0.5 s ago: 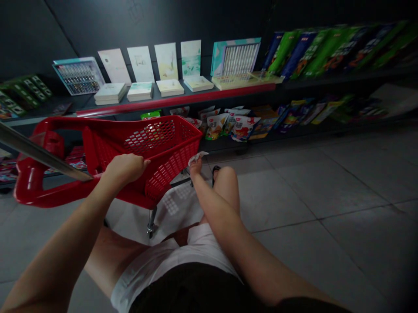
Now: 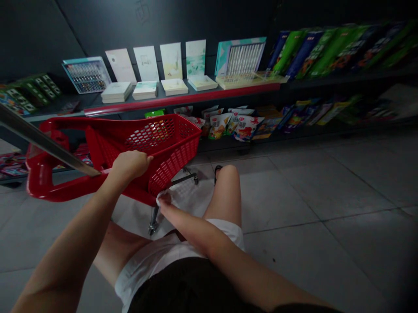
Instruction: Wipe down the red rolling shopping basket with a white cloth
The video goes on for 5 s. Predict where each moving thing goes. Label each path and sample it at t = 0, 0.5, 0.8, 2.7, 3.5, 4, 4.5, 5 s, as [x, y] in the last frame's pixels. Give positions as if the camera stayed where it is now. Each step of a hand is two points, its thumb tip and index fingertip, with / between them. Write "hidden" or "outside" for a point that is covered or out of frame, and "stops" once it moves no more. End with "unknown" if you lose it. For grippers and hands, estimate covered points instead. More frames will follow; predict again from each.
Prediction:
white cloth: hidden [158, 190] [194, 145] [200, 144] [200, 152] [178, 163] [155, 175] [131, 187]
left hand: [154, 157]/[142, 163] [152, 158]/[141, 163] [151, 160]/[141, 165] [140, 162]/[130, 166] [142, 161]/[132, 166] [148, 157]/[135, 163] stops

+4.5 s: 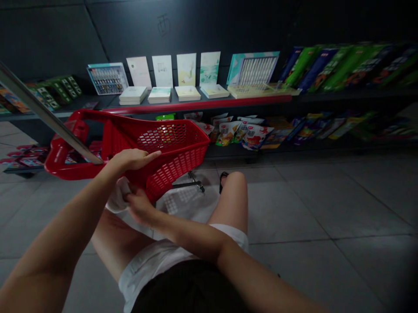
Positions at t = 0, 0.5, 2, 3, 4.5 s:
red rolling shopping basket: [149, 156] [147, 158] [132, 159] [127, 162] [131, 162]
white cloth: [166, 175] [142, 184] [195, 157] [199, 165] [198, 185]
left hand: [158, 154]/[146, 161] [161, 155]/[147, 164] [175, 166]/[163, 164] [193, 177]/[183, 178] [196, 178]/[189, 180]

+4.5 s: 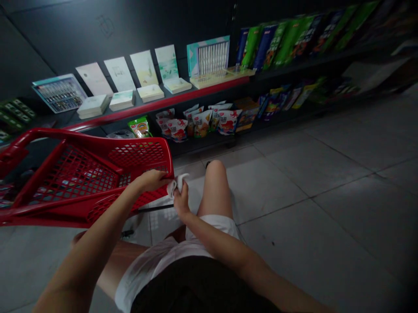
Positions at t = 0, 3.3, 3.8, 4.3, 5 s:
red rolling shopping basket: [95, 181] [88, 184] [85, 184] [87, 184] [110, 186]
white cloth: [177, 184] hidden [165, 193] [156, 167] [141, 161]
left hand: [170, 179]/[165, 182] [155, 194]/[150, 194] [158, 193]/[152, 194] [162, 200]/[158, 201] [174, 214]/[174, 212]

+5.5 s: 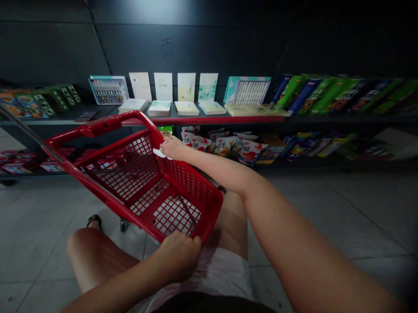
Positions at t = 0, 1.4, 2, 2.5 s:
red rolling shopping basket: [150, 187] [163, 193] stops
white cloth: [159, 152] hidden hidden [136, 130]
left hand: [193, 253]/[193, 251] [138, 195]/[141, 182] [138, 200]/[142, 197] [138, 197]/[140, 192]

